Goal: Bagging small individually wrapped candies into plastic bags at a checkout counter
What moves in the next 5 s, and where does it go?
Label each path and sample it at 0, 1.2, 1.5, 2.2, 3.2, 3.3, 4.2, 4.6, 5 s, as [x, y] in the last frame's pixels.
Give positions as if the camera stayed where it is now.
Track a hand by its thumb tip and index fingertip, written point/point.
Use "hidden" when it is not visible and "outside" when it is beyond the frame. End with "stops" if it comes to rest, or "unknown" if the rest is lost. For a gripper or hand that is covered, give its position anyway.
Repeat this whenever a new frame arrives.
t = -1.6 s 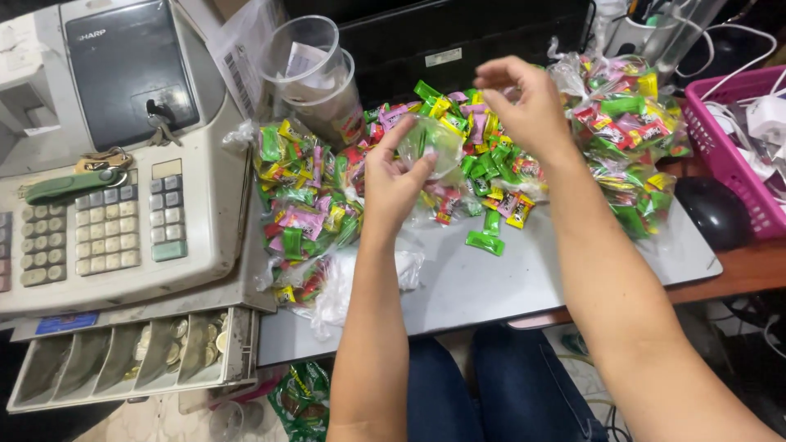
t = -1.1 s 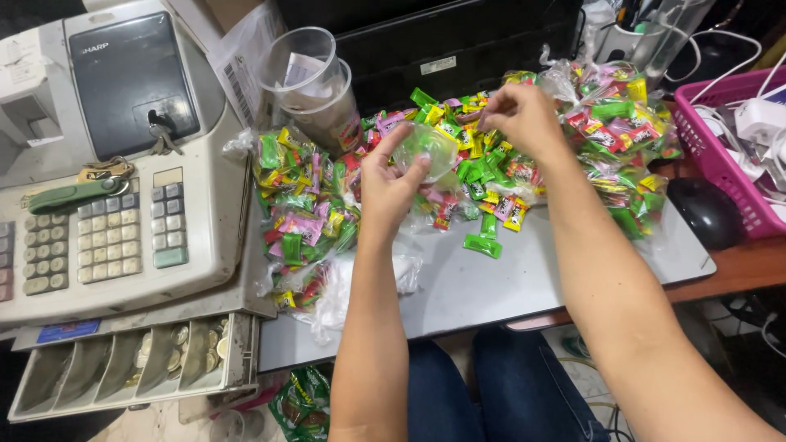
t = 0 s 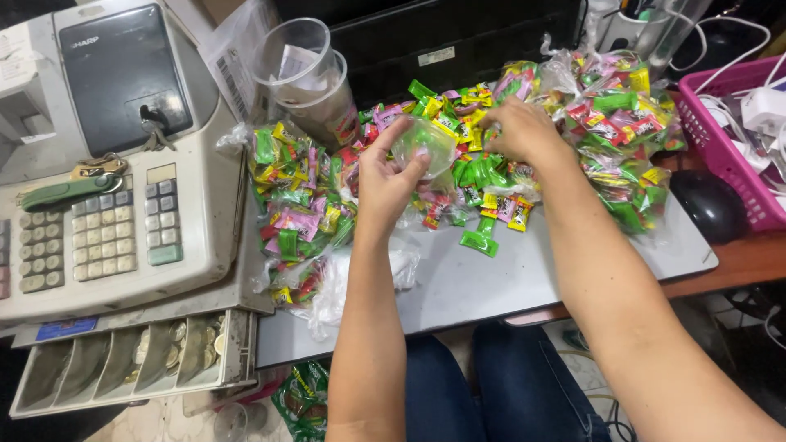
green wrapped candy: hidden hidden hidden [489, 155] [410, 136] [415, 146] hidden hidden hidden
pink wrapped candy: hidden hidden hidden hidden hidden hidden [502, 206] [526, 123] [428, 138]
right hand: [485, 149]/[484, 133] [500, 156]/[481, 123] [493, 156]/[491, 148] [481, 185]/[480, 147] [421, 122]/[405, 111] [428, 133]/[416, 133] [507, 223]/[488, 200] [485, 145]/[493, 137] [433, 128]/[430, 96]

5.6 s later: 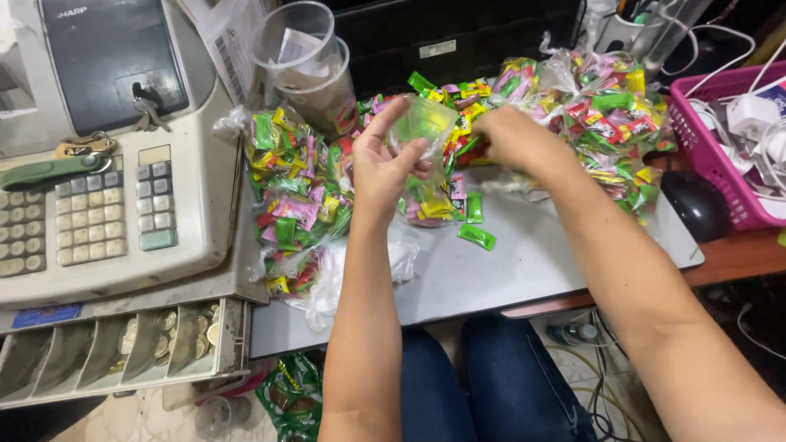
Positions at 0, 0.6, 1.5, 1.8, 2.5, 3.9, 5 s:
red wrapped candy: [479, 157] [454, 87] hidden hidden hidden hidden hidden
left hand: [422, 142]/[399, 95] [432, 144]/[417, 98] [429, 146]/[406, 96] [428, 146]/[405, 98] [431, 144]/[413, 99] [423, 139]/[400, 94] [425, 142]/[400, 93]
right hand: [494, 159]/[479, 151] [442, 79]/[446, 73] [496, 170]/[484, 146] [493, 164]/[483, 149] [466, 102]/[473, 89] [452, 156]/[465, 132] [436, 112]/[435, 103]

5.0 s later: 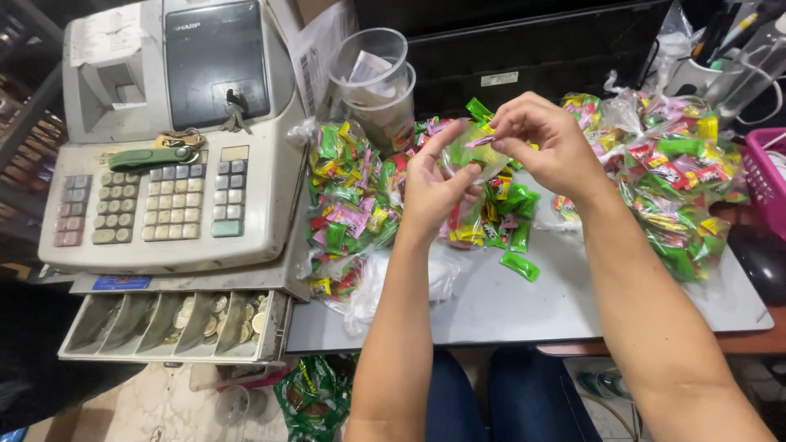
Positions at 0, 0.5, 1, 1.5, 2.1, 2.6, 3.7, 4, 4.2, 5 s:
clear plastic bag of mixed candies: [472, 187] [474, 180] [467, 186] [466, 181] [464, 179] [464, 179] [479, 192] [523, 269] [540, 389] [419, 440]
left hand: [479, 170]/[460, 121] [480, 168]/[460, 116] [481, 172]/[460, 121] [470, 167]/[448, 119] [469, 168]/[449, 119] [467, 167]/[445, 119] [446, 157]/[457, 133] [465, 220]/[489, 219] [509, 331]/[539, 347] outside
right hand: [493, 142]/[495, 133] [483, 200]/[493, 172] [483, 150]/[489, 146] [476, 181]/[492, 172] [514, 158]/[502, 164] [515, 152]/[520, 155] [508, 167]/[507, 164] [565, 219]/[568, 219] [520, 371]/[529, 322] outside

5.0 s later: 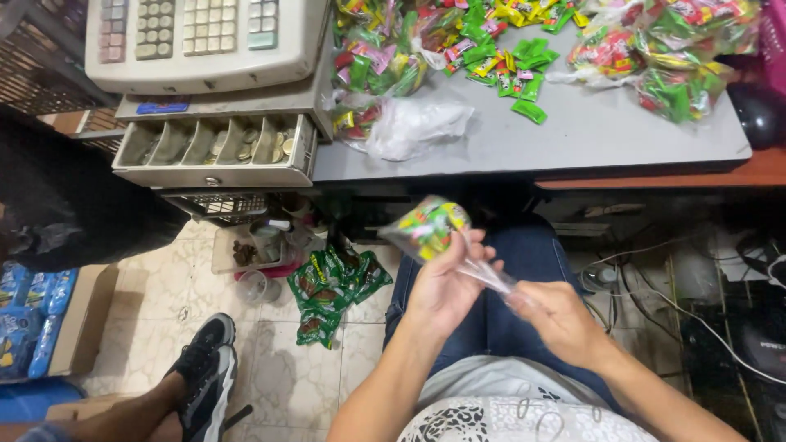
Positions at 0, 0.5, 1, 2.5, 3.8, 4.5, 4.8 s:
clear plastic bag of mixed candies: [432, 232] [447, 259] [456, 248] [514, 291] [555, 307] [646, 91] [644, 97]
left hand: [458, 234]/[478, 235] [475, 276]/[486, 264] [450, 251]/[474, 278] [495, 271]/[511, 252] [540, 289]/[534, 295] [516, 214]/[519, 212] [463, 185]/[467, 181]
right hand: [513, 297]/[532, 321] [582, 257]/[589, 294] [506, 302]/[513, 322] [507, 265]/[515, 252] [554, 257]/[548, 258] [601, 128]/[606, 107] [482, 136]/[476, 128]

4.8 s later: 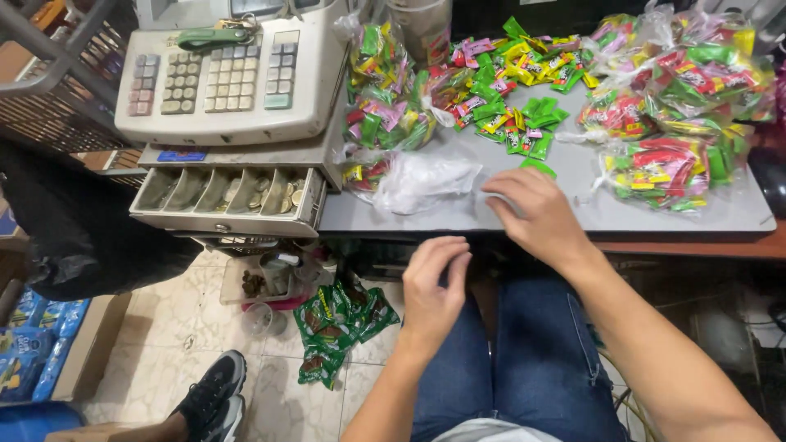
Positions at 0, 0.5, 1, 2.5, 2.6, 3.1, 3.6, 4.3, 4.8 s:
small clear plastic bag: hidden hidden hidden [437, 181] [441, 180] [453, 177] [485, 186] [520, 312] [561, 258]
left hand: [466, 250]/[470, 247] [437, 210]/[440, 206] [443, 197]/[451, 188] [451, 190]/[445, 192] [449, 191]/[446, 189] [438, 193]/[438, 191] [439, 191]/[440, 187] [538, 291]/[534, 275] [487, 283]/[490, 271]
right hand: [488, 198]/[481, 190] [461, 186]/[462, 179] [465, 188]/[462, 178] [460, 186]/[460, 180] [461, 187]/[463, 184] [470, 180]/[485, 172] [523, 184]/[527, 187] [539, 261]/[541, 258] [651, 215]/[659, 218]

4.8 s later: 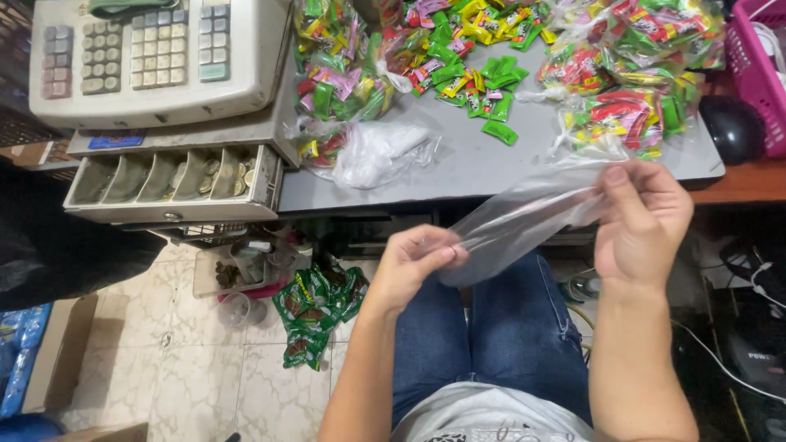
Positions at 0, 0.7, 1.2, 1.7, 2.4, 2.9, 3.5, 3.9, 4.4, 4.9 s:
small clear plastic bag: [526, 221] [493, 223] [494, 229] [469, 156] outside [455, 7] [458, 30] [478, 31] [478, 20] [481, 28]
small bunch of yellow wrapped candies: hidden hidden hidden hidden hidden [520, 19] [453, 5] [469, 14] hidden hidden
left hand: [454, 253]/[457, 240] [488, 258]/[458, 243] [462, 252]/[442, 253] [426, 167]/[455, 175] outside [449, 19]/outside [468, 27]/outside [464, 34]/outside [467, 17]/outside [475, 23]/outside
right hand: [610, 170]/[618, 173] [467, 281]/[481, 259] [508, 247]/[521, 240] [540, 76]/[524, 70] [530, 8]/outside [525, 29]/[516, 16] [468, 8]/outside outside [526, 46]/[524, 38] outside

